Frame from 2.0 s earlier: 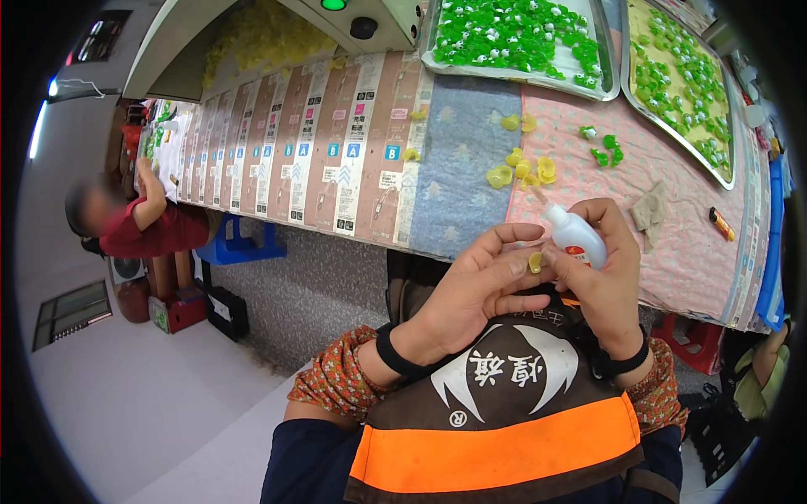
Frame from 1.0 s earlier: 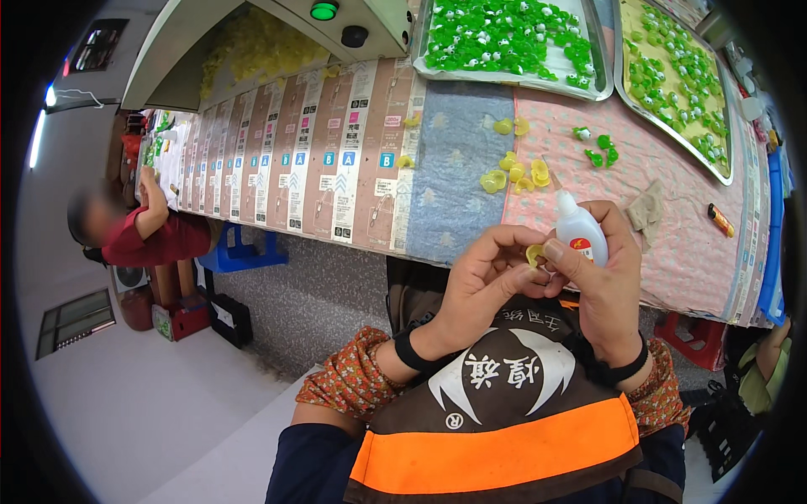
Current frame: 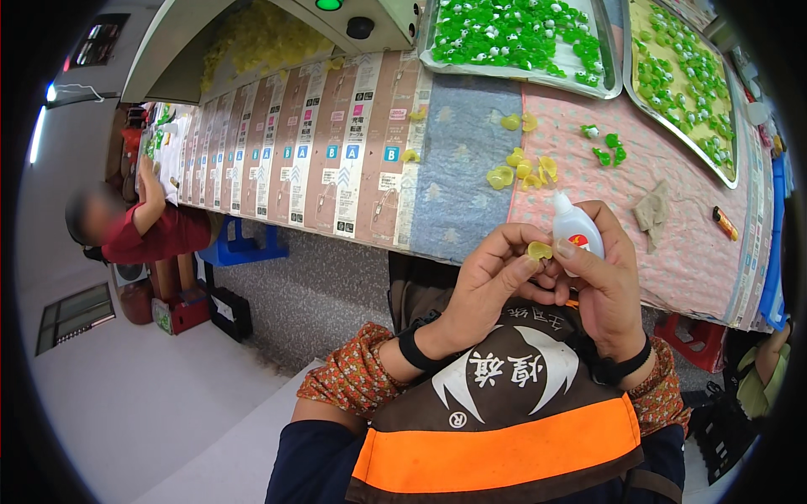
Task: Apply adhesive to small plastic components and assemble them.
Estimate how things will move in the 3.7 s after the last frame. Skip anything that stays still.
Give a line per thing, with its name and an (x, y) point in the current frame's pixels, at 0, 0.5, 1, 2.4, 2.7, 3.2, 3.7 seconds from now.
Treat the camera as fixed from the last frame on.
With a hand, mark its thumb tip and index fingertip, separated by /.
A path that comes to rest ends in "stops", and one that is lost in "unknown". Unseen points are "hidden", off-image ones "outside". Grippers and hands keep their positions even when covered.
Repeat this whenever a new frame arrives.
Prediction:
white glue bottle: (575, 232) (574, 233) (577, 231) (644, 229) (637, 237) (630, 236) (622, 242)
yellow plastic half shell: (540, 251) (542, 253) (580, 284) (539, 257) (538, 256) (535, 254) hidden
left hand: (530, 257)/(544, 240) (531, 256)/(543, 241) (529, 252)/(543, 241) (542, 277)/(542, 235) (537, 268)/(539, 246) (545, 260)/(539, 245) (508, 207)/(528, 229)
right hand: (563, 239)/(569, 219) (567, 240)/(568, 219) (577, 235)/(571, 218) (621, 230)/(637, 203) (615, 243)/(627, 213) (610, 241)/(618, 217) (599, 249)/(610, 222)

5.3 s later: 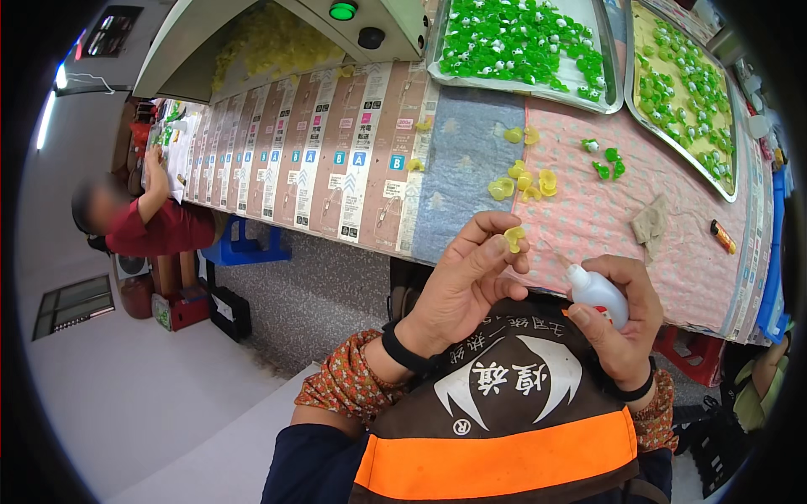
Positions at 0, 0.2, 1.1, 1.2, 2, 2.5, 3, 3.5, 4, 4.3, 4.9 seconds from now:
white glue bottle: (596, 295) (594, 301) (589, 294) (592, 273) (589, 265) (573, 264) (554, 257) (552, 262) (544, 267) (547, 271) (565, 268)
yellow plastic half shell: (514, 238) (511, 239) hidden hidden (479, 222) (470, 228) (492, 244) (516, 262) (512, 265) (512, 262) (514, 254)
left hand: (495, 239)/(512, 219) (492, 235)/(513, 221) (488, 229)/(509, 207) (492, 229)/(512, 206) (476, 242)/(484, 202) (477, 237)/(475, 220) (514, 238)/(519, 239) (513, 246)/(520, 248) (508, 241)/(520, 244) (512, 247)/(524, 247) (498, 228)/(522, 208)
right hand: (572, 313)/(593, 268) (571, 318)/(591, 273) (563, 306)/(584, 264) (564, 282)/(583, 247) (560, 272)/(574, 245) (543, 272)/(556, 245) (522, 269)/(535, 237) (524, 269)/(533, 243) (519, 273)/(526, 247) (525, 272)/(529, 246) (538, 264)/(547, 232)

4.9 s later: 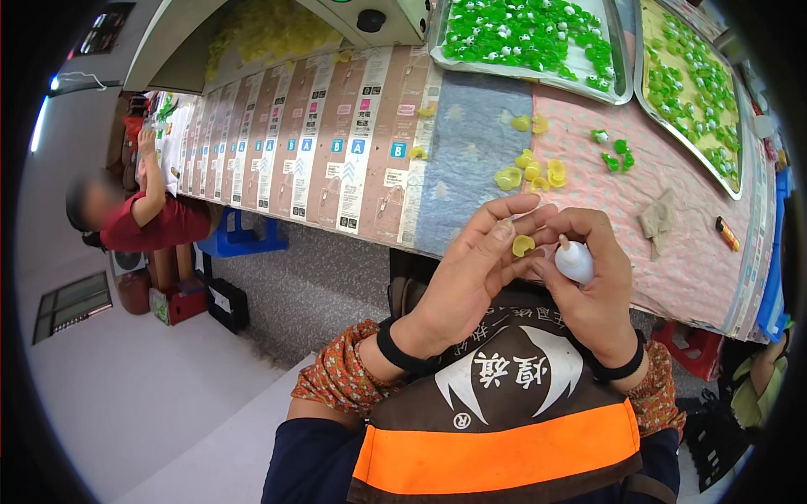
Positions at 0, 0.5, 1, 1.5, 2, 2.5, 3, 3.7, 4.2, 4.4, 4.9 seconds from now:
white glue bottle: (574, 261) (566, 261) (581, 264) (579, 269) (586, 267) (591, 290) (583, 311) (581, 307) stops
yellow plastic half shell: (522, 246) (530, 253) (537, 251) (532, 250) (524, 243) (510, 234) (511, 240) stops
left hand: (506, 220)/(529, 198) (518, 235)/(529, 204) (513, 248)/(526, 226) (514, 248)/(523, 226) (509, 245)/(518, 225) (490, 236)/(507, 213) (492, 244)/(509, 217) (499, 245)/(511, 223) stops
right hand: (546, 257)/(555, 224) (539, 261)/(545, 225) (547, 260)/(559, 229) (546, 261)/(556, 233) (548, 259)/(566, 225) (571, 303)/(588, 266) (559, 325)/(579, 288) (556, 318)/(576, 283) (557, 314)/(576, 280) stops

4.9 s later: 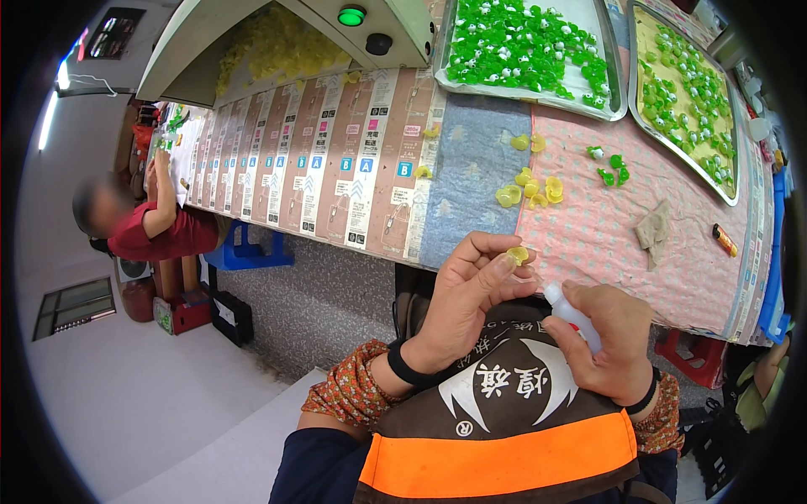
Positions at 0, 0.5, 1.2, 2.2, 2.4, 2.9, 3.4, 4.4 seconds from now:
white glue bottle: (575, 318) (635, 270) (692, 203) stops
yellow plastic half shell: (517, 256) (518, 255) (536, 260) (515, 250) (516, 251) (523, 256) (531, 265) (535, 273)
green plastic toy figure: (605, 176) (605, 176) (605, 176) (602, 171) (604, 179) (609, 201) (536, 265) (535, 270)
left hand: (503, 258)/(514, 243) (505, 257)/(515, 243) (523, 267)/(532, 244) (500, 256)/(512, 234) (501, 255)/(514, 235) (510, 261)/(521, 241) (524, 278)/(526, 250) (531, 288)/(532, 246)
right hand: (551, 324)/(569, 288) (616, 277)/(639, 235) (689, 219)/(699, 191) (608, 175)/(615, 168) (613, 179)/(618, 169) (620, 211)/(630, 208) (557, 276)/(563, 267) (554, 286)/(558, 278)

